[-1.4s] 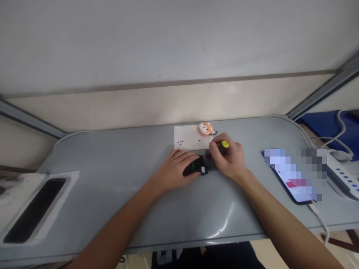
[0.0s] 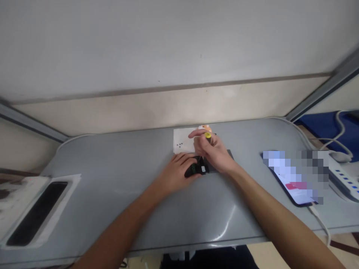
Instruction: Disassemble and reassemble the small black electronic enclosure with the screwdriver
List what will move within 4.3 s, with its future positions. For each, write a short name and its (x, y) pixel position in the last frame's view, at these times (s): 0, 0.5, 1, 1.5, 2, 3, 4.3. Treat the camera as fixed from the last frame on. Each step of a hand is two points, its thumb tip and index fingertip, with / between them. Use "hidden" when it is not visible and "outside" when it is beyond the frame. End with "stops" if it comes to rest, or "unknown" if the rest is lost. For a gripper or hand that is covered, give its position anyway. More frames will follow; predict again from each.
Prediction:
black and yellow screwdriver: (206, 142) (212, 138) (213, 140) (210, 143) (209, 145) (216, 144) (207, 148)
right hand: (201, 134)/(190, 137) (218, 128)/(208, 135) (220, 126)/(209, 137) (218, 127)/(213, 136) (215, 132)/(212, 138) (210, 139)/(213, 143) (212, 139)/(210, 142)

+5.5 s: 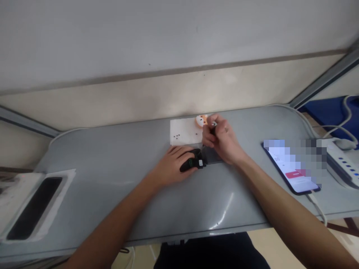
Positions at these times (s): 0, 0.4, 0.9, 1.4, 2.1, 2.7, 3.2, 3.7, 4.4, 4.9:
left hand: (196, 168)/(196, 161) (196, 167)/(196, 160) (194, 168)/(196, 160) (194, 167)/(197, 160) (194, 167)/(197, 159) (190, 173)/(194, 167) unknown
right hand: (219, 116)/(211, 128) (212, 123)/(212, 130) (211, 122)/(211, 130) (221, 114)/(215, 130) (213, 121)/(210, 128) (211, 120)/(201, 130) (210, 120)/(203, 130) (218, 117)/(207, 130) (207, 126)/(211, 130) (208, 121)/(211, 129)

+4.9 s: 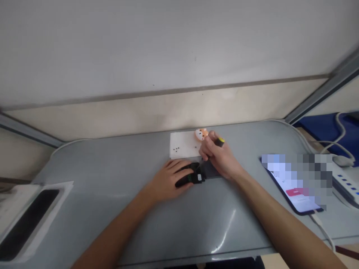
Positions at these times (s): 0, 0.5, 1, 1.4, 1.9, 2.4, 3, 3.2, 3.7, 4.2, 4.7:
black and yellow screwdriver: (213, 147) (206, 146) (214, 150) (210, 154) (209, 146) (210, 147) (204, 150) (213, 148) (208, 148) (212, 142) (216, 137)
left hand: (192, 182)/(195, 174) (192, 183)/(194, 174) (192, 182)/(196, 173) (193, 182)/(196, 173) (192, 182)/(195, 174) (192, 181)/(195, 173) (193, 182)/(196, 174) (193, 182)/(196, 174) (192, 182)/(195, 174) (196, 181)/(199, 173) (179, 163)/(182, 159)
right hand: (207, 137)/(210, 143) (205, 135)/(204, 138) (210, 136)/(202, 140) (206, 145)/(207, 152) (214, 134)/(209, 144) (214, 133)/(203, 140) (213, 134)/(203, 144) (211, 138)/(210, 146) (206, 136)/(206, 142) unknown

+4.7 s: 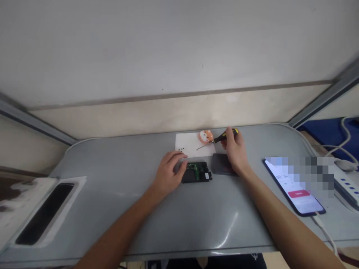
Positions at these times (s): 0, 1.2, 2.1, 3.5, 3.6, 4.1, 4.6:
black and yellow screwdriver: (220, 138) (210, 145) (209, 147) (193, 151) (196, 150) (196, 151) (193, 150)
tiny black screw: (197, 149) (188, 160) (190, 161) hidden hidden hidden hidden
left hand: (185, 162)/(187, 158) (187, 163)/(188, 162) (188, 164)/(188, 162) (186, 164)/(188, 167) stops
right hand: (228, 127)/(224, 136) (218, 132)/(215, 141) (214, 136)/(212, 141) (188, 142)/(195, 146) (189, 141)/(198, 146) (189, 142)/(195, 148) (199, 137)/(187, 141)

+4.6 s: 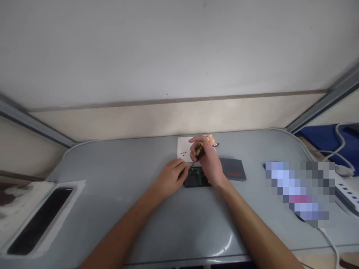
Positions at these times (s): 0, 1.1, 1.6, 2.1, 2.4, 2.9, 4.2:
black and yellow screwdriver: (198, 154) (201, 153) (202, 153) (200, 154) (207, 154) (206, 154) (205, 152)
right hand: (204, 141)/(191, 145) (208, 139)/(197, 146) (211, 137)/(200, 145) (207, 139)/(197, 143) (207, 140)/(206, 149) (205, 140)/(206, 149) (211, 136)/(199, 142)

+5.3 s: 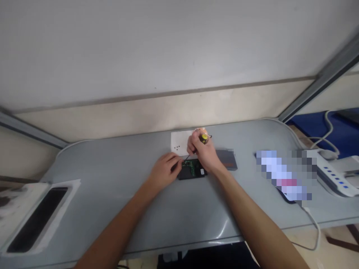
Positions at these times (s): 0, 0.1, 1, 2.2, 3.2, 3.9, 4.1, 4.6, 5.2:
black and yellow screwdriver: (197, 145) (197, 145) (193, 147) (192, 147) (233, 158) (214, 172) (213, 172) (214, 134) (200, 142)
black enclosure base with green circuit board: (191, 169) (192, 169) (191, 169) (191, 170) (195, 170) (187, 170) (186, 171) (199, 178) (193, 167)
dark gray enclosure cover: (224, 159) (224, 159) (224, 159) (224, 159) (221, 159) (201, 170) (199, 170) (200, 170) (194, 159)
left hand: (181, 161)/(184, 163) (181, 161)/(184, 163) (182, 161)/(184, 163) (180, 164)/(184, 165) (187, 180)/(189, 156) (193, 183)/(193, 154) (192, 183)/(192, 155) (192, 182)/(192, 166) (180, 162)/(183, 163)
right hand: (195, 131)/(196, 141) (197, 129)/(194, 140) (190, 133)/(194, 140) (190, 134)/(188, 137) (228, 167)/(221, 157) (208, 180)/(203, 169) (205, 179)/(201, 169) (234, 119)/(214, 129) (204, 132)/(199, 142)

